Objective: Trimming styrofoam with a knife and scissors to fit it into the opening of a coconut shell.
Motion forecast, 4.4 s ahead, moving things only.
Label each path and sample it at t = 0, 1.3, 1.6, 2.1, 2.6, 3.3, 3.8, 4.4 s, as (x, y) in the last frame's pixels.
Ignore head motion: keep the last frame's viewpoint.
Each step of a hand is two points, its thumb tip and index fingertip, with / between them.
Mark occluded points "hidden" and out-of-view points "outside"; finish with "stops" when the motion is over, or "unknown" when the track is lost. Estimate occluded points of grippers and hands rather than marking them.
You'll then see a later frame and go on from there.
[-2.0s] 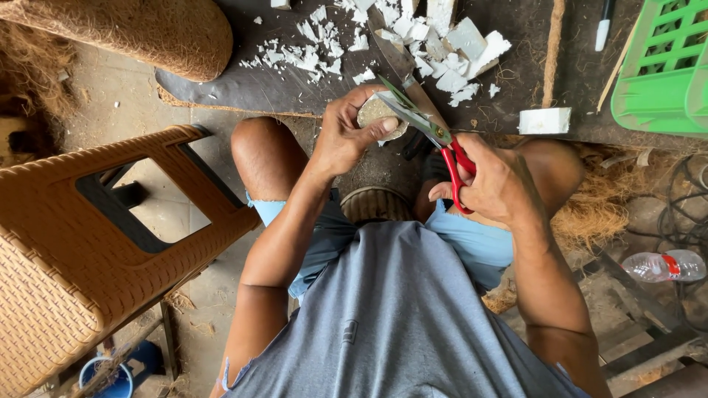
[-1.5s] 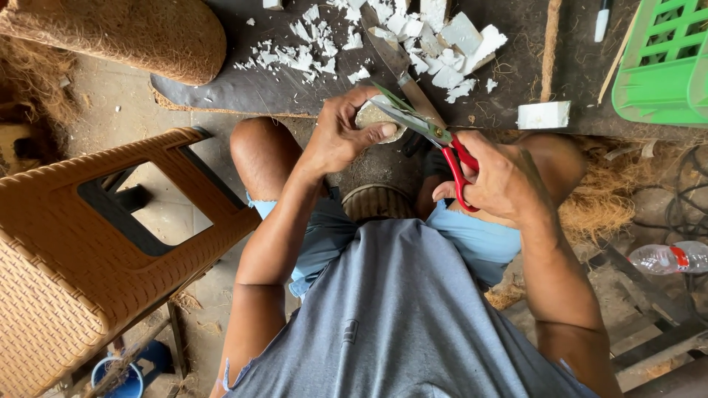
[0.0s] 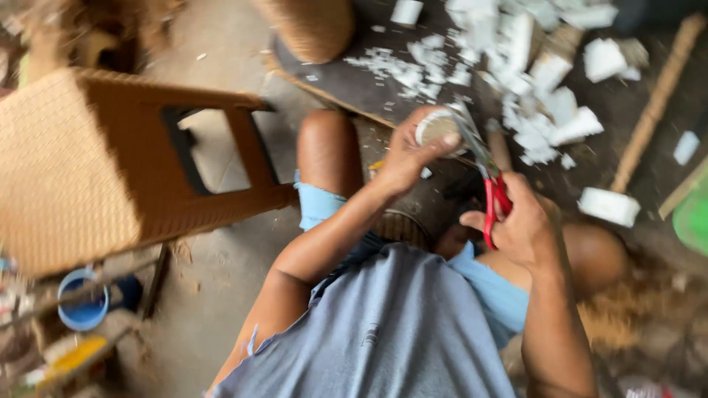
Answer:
red-handled scissors: (487, 172) (464, 155) (467, 153) (473, 155) (478, 160) (477, 164) (482, 164) (484, 167)
round styrofoam plug: (439, 132) (411, 128) (414, 128) (422, 129) (428, 129) (431, 136) (430, 141) (432, 146)
left hand: (452, 138)/(447, 111) (421, 127)/(420, 109) (418, 124)/(421, 109) (424, 123)/(429, 110) (432, 130)/(437, 106) (435, 133)/(443, 113) (444, 143)/(449, 123) (442, 149)/(450, 133)
right hand: (464, 215)/(497, 182) (446, 207)/(476, 181) (451, 203)/(479, 180) (454, 206)/(482, 180) (453, 210)/(484, 172) (450, 215)/(482, 176) (457, 216)/(489, 176) (464, 221)/(493, 182)

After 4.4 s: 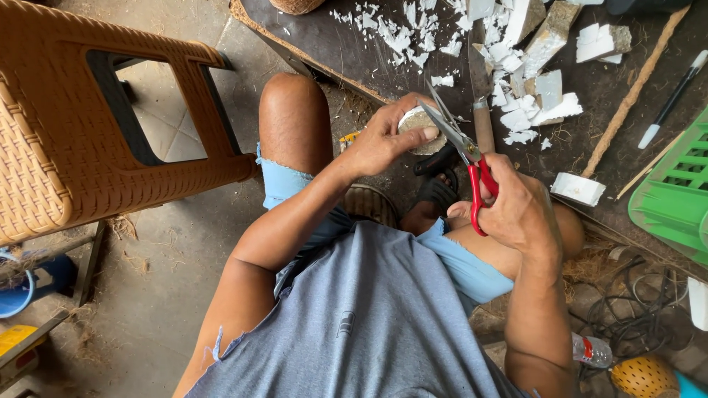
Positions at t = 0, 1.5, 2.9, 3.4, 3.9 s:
red-handled scissors: (471, 154) (483, 155) hidden hidden (509, 104)
round styrofoam plug: (421, 129) (420, 131) (315, 129) (334, 149) (298, 161)
left hand: (432, 134)/(440, 116) (430, 134)/(445, 117) (317, 123)/(318, 98) (337, 175)/(331, 119) (297, 175)/(294, 122)
right hand: (448, 209)/(478, 170) (465, 210)/(489, 167) unknown

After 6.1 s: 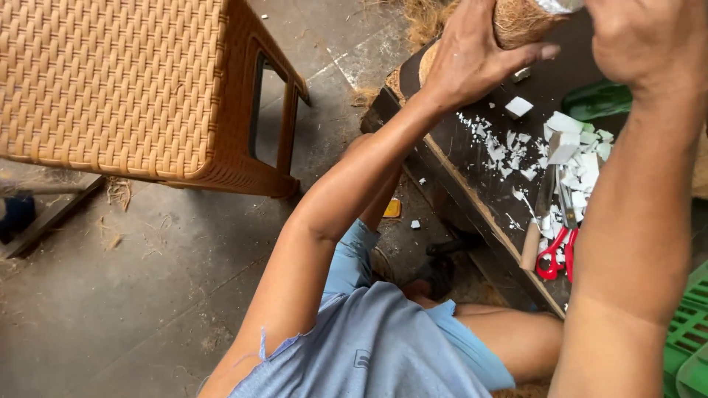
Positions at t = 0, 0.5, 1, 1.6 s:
round styrofoam plug: hidden hidden (606, 43) (615, 108)
coconut-fibre wrapped cylinder: (511, 24) (504, 34) (496, 45) (491, 76)

